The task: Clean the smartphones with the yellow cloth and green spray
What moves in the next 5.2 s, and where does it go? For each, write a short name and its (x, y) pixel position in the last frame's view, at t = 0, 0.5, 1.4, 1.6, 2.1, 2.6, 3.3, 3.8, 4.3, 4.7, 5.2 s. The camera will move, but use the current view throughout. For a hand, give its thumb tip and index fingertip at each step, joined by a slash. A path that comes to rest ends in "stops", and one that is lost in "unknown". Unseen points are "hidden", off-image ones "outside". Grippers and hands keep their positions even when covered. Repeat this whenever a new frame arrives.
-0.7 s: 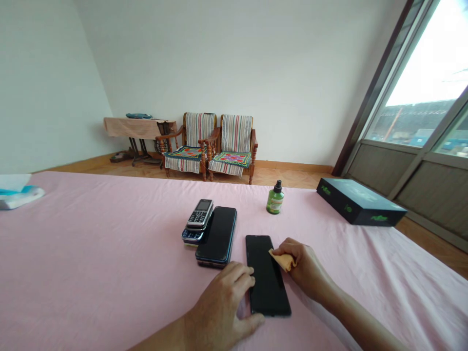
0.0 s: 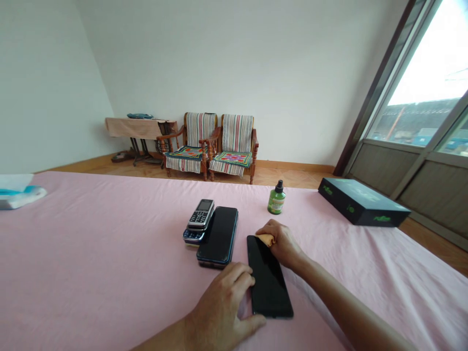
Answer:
blue-backed smartphone: (268, 276) (268, 276) (268, 276) (268, 276) (268, 276) (268, 276) (268, 276) (268, 276) (268, 276) (268, 276) (257, 264)
yellow cloth: (265, 239) (279, 298) (259, 250) (263, 267) (274, 305) (280, 323) (287, 252) (278, 262) outside (293, 280) (280, 281)
left hand: (263, 326)/(262, 291) (263, 325)/(264, 291) (257, 320)/(258, 268) (258, 321)/(256, 260) (256, 330)/(258, 268) (253, 336)/(258, 271) (270, 342)/(259, 275) (269, 341)/(258, 275) (268, 338)/(261, 275) (268, 334)/(268, 290) (265, 315)/(264, 279)
right hand: (270, 241)/(255, 239) (273, 294)/(258, 296) (262, 250)/(243, 247) (268, 268)/(242, 262) (261, 309)/(245, 302) (266, 322)/(250, 325) (279, 252)/(269, 252) (277, 261)/(260, 257) outside (280, 278)/(274, 278) (262, 276)/(258, 273)

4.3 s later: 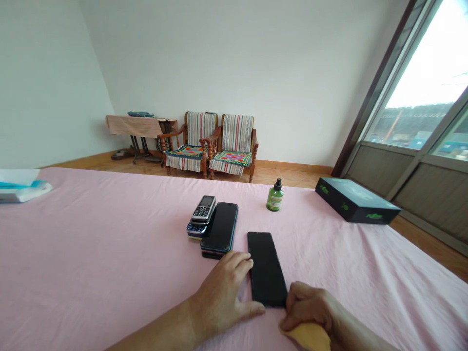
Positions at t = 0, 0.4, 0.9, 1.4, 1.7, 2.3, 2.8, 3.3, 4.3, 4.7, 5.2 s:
blue-backed smartphone: (265, 268) (265, 268) (256, 252) (254, 251) (254, 253) (255, 245) (255, 246) (260, 246) (263, 250) (262, 250) (255, 253)
yellow cloth: (309, 336) (289, 268) (277, 266) (278, 218) (276, 227) (266, 282) (272, 294) (268, 270) (284, 240) (287, 240) (271, 260)
left hand: (265, 319)/(259, 265) (264, 315)/(266, 277) (263, 298)/(262, 266) (246, 282)/(259, 265) (245, 283)/(260, 266) (248, 277)/(255, 274) (242, 273)/(252, 260) (247, 273)/(258, 254) (244, 272)/(258, 253) (243, 268)/(256, 250) (242, 267)/(252, 259)
right hand: (293, 329)/(283, 337) (276, 266)/(271, 267) (260, 261)/(257, 260) (271, 216)/(265, 212) (270, 225)/(261, 219) (259, 273)/(242, 256) (261, 277)/(248, 265) (267, 260)/(253, 243) (281, 242)/(281, 254) (288, 242)/(277, 239) (268, 256)/(253, 239)

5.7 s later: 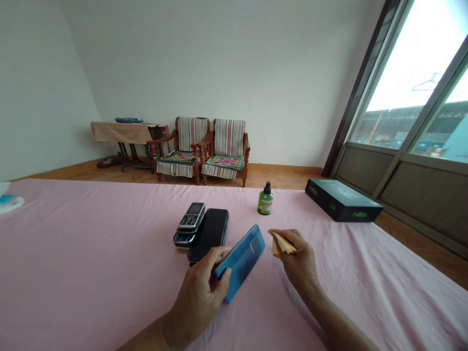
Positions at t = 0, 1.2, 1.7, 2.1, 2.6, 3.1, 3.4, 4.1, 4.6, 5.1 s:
blue-backed smartphone: (241, 262) (249, 259) (248, 264) (249, 263) (248, 264) (248, 267) (247, 270) (262, 256) (249, 262) (247, 266)
yellow cloth: (282, 245) (252, 292) (279, 252) (274, 259) (292, 251) (287, 255) (281, 262) (252, 309) (289, 245) (267, 282)
left hand: (228, 269)/(234, 253) (234, 279)/(234, 282) (233, 279)/(237, 283) (233, 279)/(236, 284) (230, 278)/(239, 282) (230, 278)/(240, 282) (231, 281)/(241, 285) (238, 287)/(238, 290) (232, 278)/(237, 285) (233, 282)/(239, 286)
right hand: (277, 240)/(269, 233) (253, 285)/(235, 263) (274, 250)/(263, 236) (271, 257)/(258, 243) (282, 244)/(275, 243) (279, 251)/(270, 251) (274, 260)/(263, 258) (242, 300)/(227, 300) (281, 240)/(273, 235) (259, 276)/(244, 269)

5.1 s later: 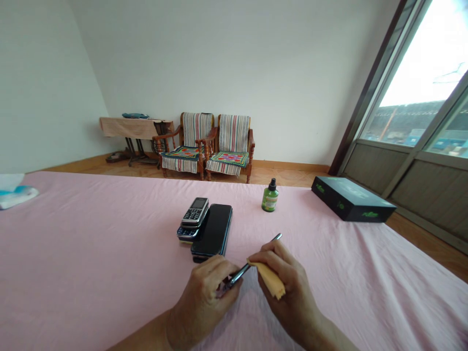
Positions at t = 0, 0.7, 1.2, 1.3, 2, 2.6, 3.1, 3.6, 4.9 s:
blue-backed smartphone: (251, 263) (250, 257) (251, 261) (250, 263) (252, 257) (250, 256) (249, 255) (251, 249) (253, 248)
yellow cloth: (271, 280) (285, 247) (290, 251) (283, 258) (279, 259) (288, 243) (283, 243) (290, 247) (296, 240)
left hand: (236, 278)/(242, 282) (235, 273)/(236, 280) (237, 274)/(243, 281) (238, 276)/(243, 281) (235, 274)/(239, 281) (233, 271)/(234, 283) (232, 265)/(230, 276) (237, 255)/(235, 246) (239, 276)/(249, 260)
right hand: (263, 273)/(248, 266) (278, 240)/(271, 235) (279, 247)/(271, 241) (276, 251)/(267, 245) (275, 254)/(262, 242) (282, 237)/(275, 232) (278, 244)/(276, 255) (275, 237)/(277, 249) (287, 232)/(284, 229)

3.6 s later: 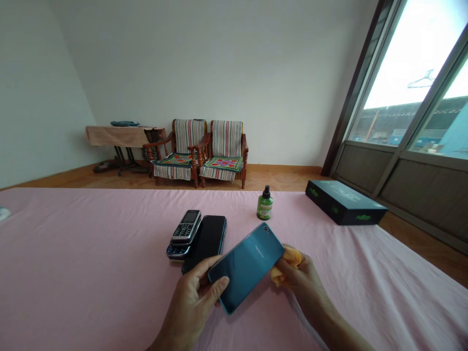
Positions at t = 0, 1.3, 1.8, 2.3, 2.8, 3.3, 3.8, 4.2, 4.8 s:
yellow cloth: (287, 262) (293, 253) (289, 251) (277, 268) (259, 297) (248, 330) (284, 257) (280, 261) (269, 275)
left hand: (231, 276)/(229, 264) (235, 300)/(245, 281) (235, 304)/(248, 290) (231, 297)/(244, 285) (235, 295)/(240, 274) (231, 295)/(235, 269) (227, 283)/(234, 272) stops
right hand: (271, 252)/(274, 264) (284, 245)/(280, 241) (282, 244)/(275, 239) (275, 263)/(261, 249) (256, 289)/(239, 273) (235, 331)/(220, 307) (279, 252)/(272, 245) (275, 257)/(265, 246) (262, 268)/(251, 260)

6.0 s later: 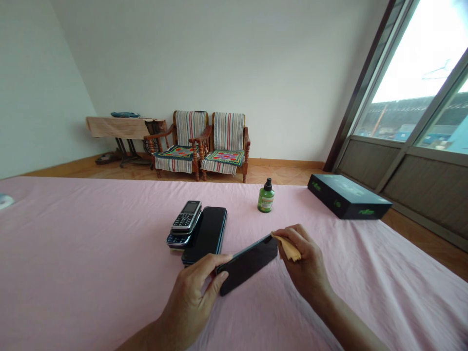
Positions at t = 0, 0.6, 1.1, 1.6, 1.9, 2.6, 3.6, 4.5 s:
yellow cloth: (288, 249) (284, 249) (283, 251) (270, 260) (265, 268) (248, 290) (296, 247) (280, 254)
right hand: (281, 244)/(272, 237) (277, 242)/(268, 240) (276, 244)/(266, 243) (266, 254)/(254, 252) (258, 261)/(245, 259) (244, 278)/(227, 274) (287, 241)/(279, 237) (274, 247)/(264, 244)

